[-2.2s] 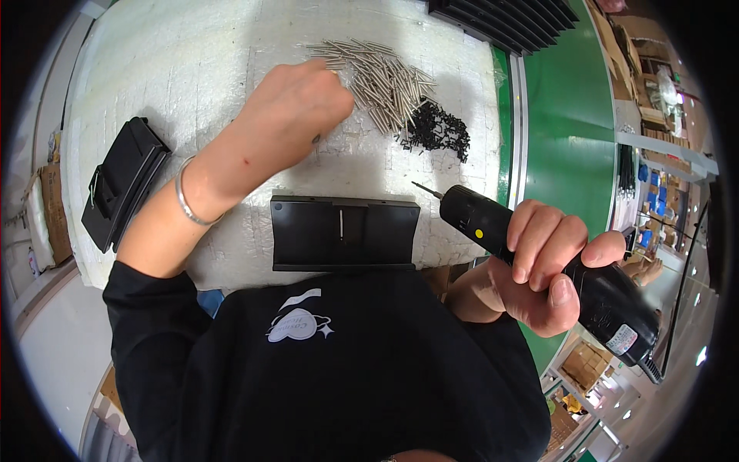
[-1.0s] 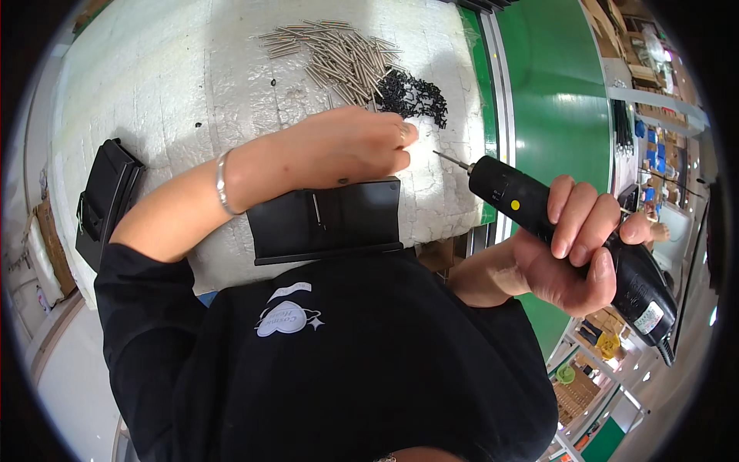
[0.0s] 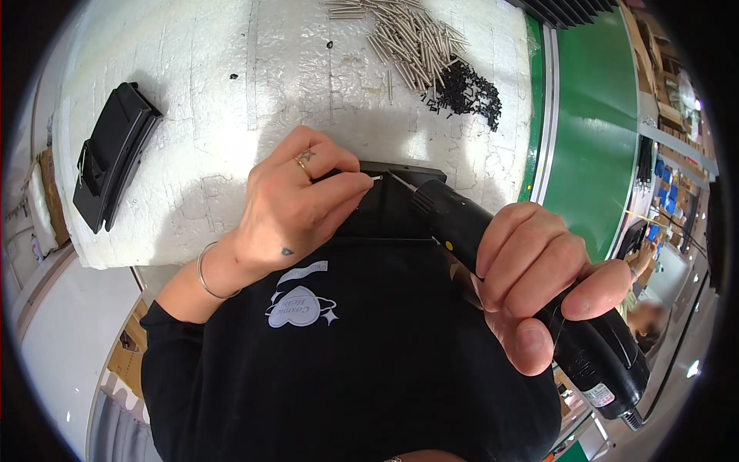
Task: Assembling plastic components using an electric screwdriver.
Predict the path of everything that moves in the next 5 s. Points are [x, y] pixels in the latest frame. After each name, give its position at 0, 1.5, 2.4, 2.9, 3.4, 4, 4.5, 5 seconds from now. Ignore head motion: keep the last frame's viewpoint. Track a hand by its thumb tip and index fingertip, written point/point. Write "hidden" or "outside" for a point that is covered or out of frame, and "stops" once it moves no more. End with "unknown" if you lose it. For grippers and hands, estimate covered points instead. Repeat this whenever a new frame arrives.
black electric screwdriver: [533, 283] [567, 263] [613, 268] [604, 298] [594, 289] [588, 272] [528, 281] [512, 265]
thin metal spring: hidden hidden hidden hidden hidden [366, 109] [344, 159] [348, 161]
left hand: [349, 190]/[362, 181] [368, 216]/[376, 201] [410, 145]/[435, 122] [429, 161]/[449, 152] [413, 161]/[435, 137] [353, 117]/[368, 111] [324, 172]/[327, 161] [330, 167]/[327, 162]
right hand: [509, 338]/[578, 307] [528, 296]/[596, 261] [615, 299]/[658, 268] [607, 366]/[653, 340] [584, 337]/[630, 308] [591, 310]/[638, 279] [489, 325]/[579, 285] [472, 303]/[558, 262]

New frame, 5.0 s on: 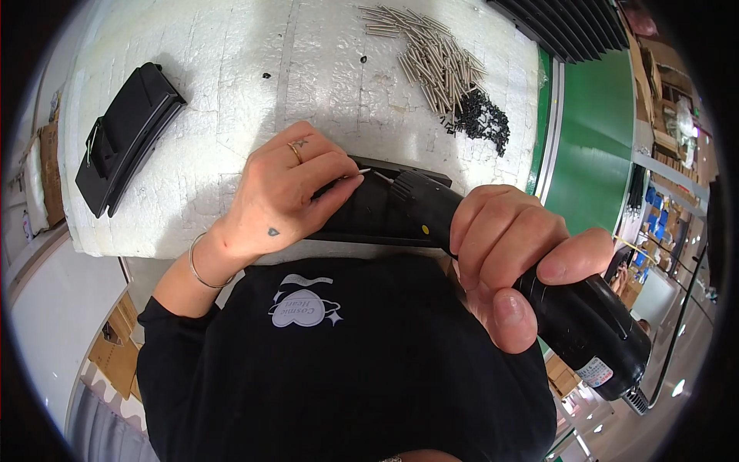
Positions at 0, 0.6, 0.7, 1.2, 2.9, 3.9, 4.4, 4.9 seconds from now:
black electric screwdriver: [527, 270] [507, 291] [511, 297] [596, 235] [622, 254] [631, 270] [629, 270] [622, 283]
thin metal spring: [361, 172] [367, 180] [369, 179] [395, 176] stops
left hand: [348, 177]/[348, 171] [358, 197]/[356, 191] [358, 199]/[357, 194] [352, 208]/[354, 203] [517, 138]/[515, 135] [417, 88]/[428, 71] [404, 8]/[410, 5] [401, 169]/[413, 155]
right hand: [492, 303]/[563, 267] [416, 297]/[489, 278] [409, 295]/[481, 275] [598, 241]/[638, 218] [631, 262]/[638, 241] [632, 272]/[652, 248] [632, 270]/[653, 248] [619, 318]/[653, 286]

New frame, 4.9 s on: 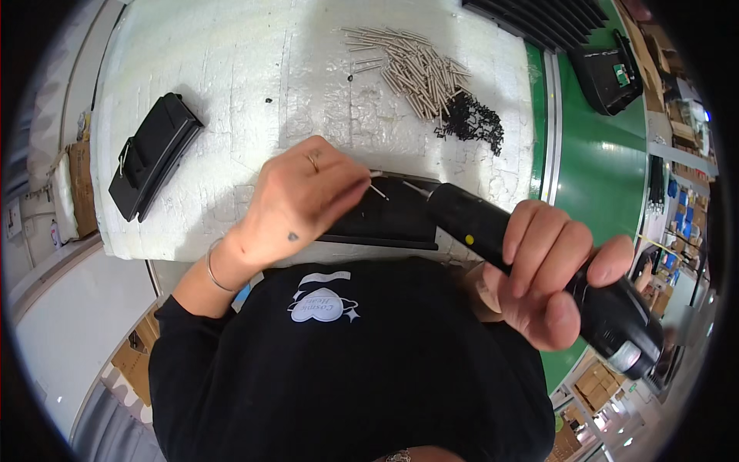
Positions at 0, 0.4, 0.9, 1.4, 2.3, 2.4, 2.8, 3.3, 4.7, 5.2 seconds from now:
black electric screwdriver: [552, 266] [508, 265] [490, 254] [449, 259] [589, 190] [582, 178] [570, 179] [550, 172] [592, 196] [573, 184]
black plastic panel: [367, 213] [367, 213] [367, 213] [367, 213] [104, 103] [92, 98] [137, 136] [123, 137] hidden hidden
stack of black plastic panels: [155, 156] [155, 156] [155, 156] [155, 156] [155, 156] [155, 156] [129, 157] [135, 146] hidden hidden
thin metal spring: [378, 191] [378, 191] [378, 191] [296, 164] [124, 124] hidden hidden hidden hidden hidden
thin metal spring: [374, 173] [372, 188] [371, 186] [370, 192] [116, 140] hidden hidden hidden hidden hidden
left hand: [357, 184]/[361, 171] [357, 199]/[358, 188] [359, 195]/[360, 186] [360, 207]/[354, 202] [80, 142]/[125, 81] [101, 132]/[86, 96] [156, 192]/[111, 126] [130, 197]/[119, 132] outside outside
right hand: [554, 306]/[601, 267] [488, 299]/[549, 257] [460, 284]/[522, 242] [384, 274]/[445, 242] [611, 189]/[627, 154] [603, 177]/[618, 146] [588, 175]/[600, 145] [486, 173]/[503, 124] [546, 193]/[572, 165] [528, 167]/[560, 147]

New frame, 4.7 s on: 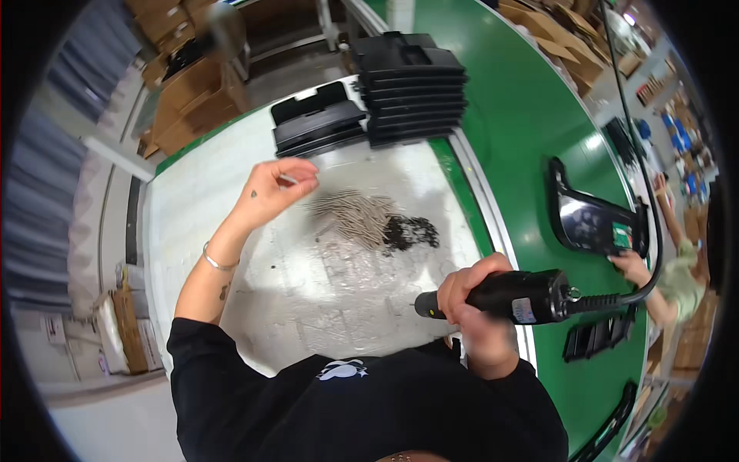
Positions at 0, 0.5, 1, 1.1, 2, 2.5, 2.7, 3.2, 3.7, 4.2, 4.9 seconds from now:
black electric screwdriver: [499, 298] [488, 293] [481, 279] [481, 279] [487, 290] [457, 299] [462, 309] [467, 246] [469, 250] [485, 242] [487, 253]
black plastic panel: [309, 103] [313, 106] [317, 100] [317, 123] [304, 144] [333, 303] [332, 306] [354, 316] stops
left hand: [318, 187]/[319, 176] [310, 115]/[305, 103] [291, 113]/[304, 100] [295, 127]/[305, 112] [291, 184]/[283, 131] [343, 344]/[331, 289] [346, 346]/[341, 297] [329, 344]/[328, 308] [382, 265]/[387, 248] [403, 262]/[410, 247] [405, 260]/[406, 251]
right hand: [455, 319]/[472, 286] [447, 302]/[468, 272] [445, 288]/[465, 259] [444, 287]/[464, 258] [451, 297]/[472, 268] [444, 313]/[461, 272] [449, 323]/[468, 282] [448, 240]/[460, 207] [461, 242]/[464, 209] [487, 236]/[496, 198] [497, 259]/[510, 218]

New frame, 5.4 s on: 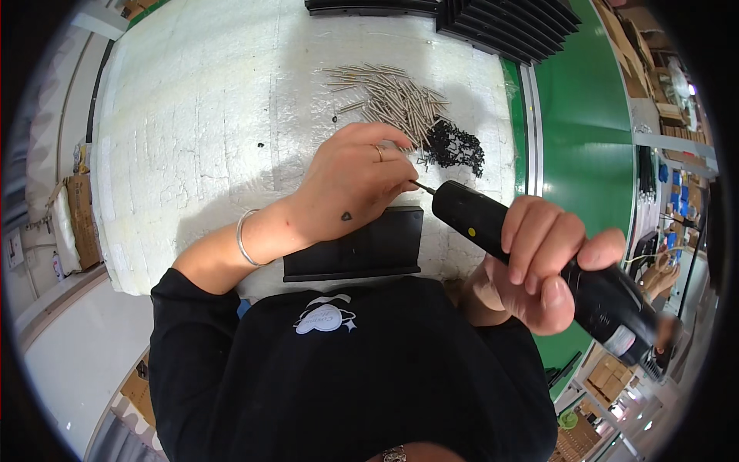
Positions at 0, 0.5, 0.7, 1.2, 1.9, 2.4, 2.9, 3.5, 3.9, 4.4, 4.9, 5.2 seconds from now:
black electric screwdriver: [548, 260] [560, 243] [559, 246] [490, 286] [450, 281] [416, 303] [553, 212] [571, 252] [582, 257] [562, 252] [560, 264] [529, 286]
left hand: [403, 183]/[411, 178] [363, 102]/[362, 95] [355, 103]/[355, 98] [329, 226]/[333, 215] [337, 228]/[338, 220] [347, 240]/[345, 235] [344, 255]/[338, 243] [432, 186]/[444, 170] [450, 179]/[448, 167] [416, 164]/[423, 148] [344, 109]/[341, 107] [342, 198]/[347, 187]
right hand: [542, 289]/[596, 257] [557, 259]/[589, 219] [557, 263]/[593, 225] [474, 332]/[537, 291] [420, 314]/[473, 279] [345, 323]/[390, 298] [540, 213]/[582, 177] [578, 275]/[609, 239] [597, 292]/[627, 263] [557, 283]/[604, 249] [560, 286]/[600, 251] [528, 319]/[576, 284]

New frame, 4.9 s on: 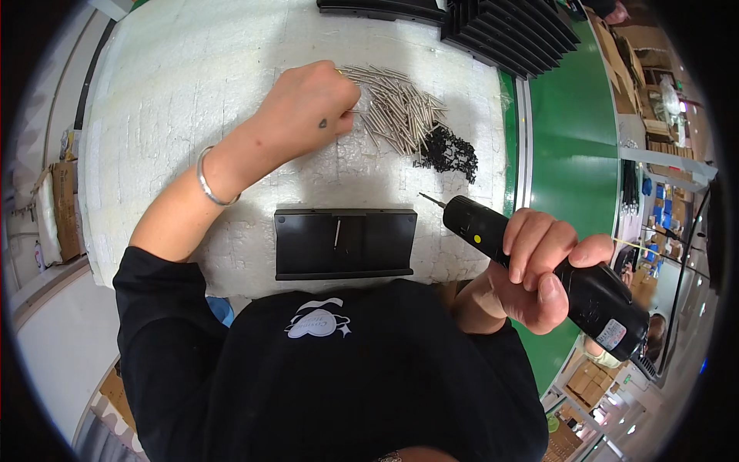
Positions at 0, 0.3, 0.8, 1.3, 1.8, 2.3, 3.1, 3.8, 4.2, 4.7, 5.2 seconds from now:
black electric screwdriver: [547, 268] [519, 286] [471, 299] [454, 297] [441, 300] [536, 196] [565, 239] [561, 256] [557, 247] [539, 264] [439, 323]
black plastic panel: [345, 244] [345, 244] [345, 244] [345, 244] [345, 244] [354, 251] [340, 260] stops
thin metal spring: hidden [342, 197] [354, 217] [355, 219] [359, 225] [356, 229] hidden hidden hidden hidden hidden
thin metal spring: hidden hidden hidden hidden hidden hidden hidden hidden hidden [342, 103] [326, 242]
left hand: [341, 110]/[339, 108] [337, 198]/[342, 188] [334, 227]/[341, 218] [336, 228]/[343, 220] [347, 243]/[342, 241] [331, 286]/[351, 241] [424, 178]/[425, 166] [407, 188]/[424, 188] [354, 76]/[357, 68] [315, 111]/[323, 101] [310, 257]/[315, 248]
right hand: [547, 288]/[584, 257] [518, 317]/[563, 285] [437, 334]/[494, 306] [419, 322]/[475, 295] [373, 314]/[413, 293] [535, 187]/[559, 152] [572, 253]/[609, 217] [571, 283]/[600, 249] [568, 259]/[596, 225] [559, 296]/[593, 260] [410, 396]/[455, 359]

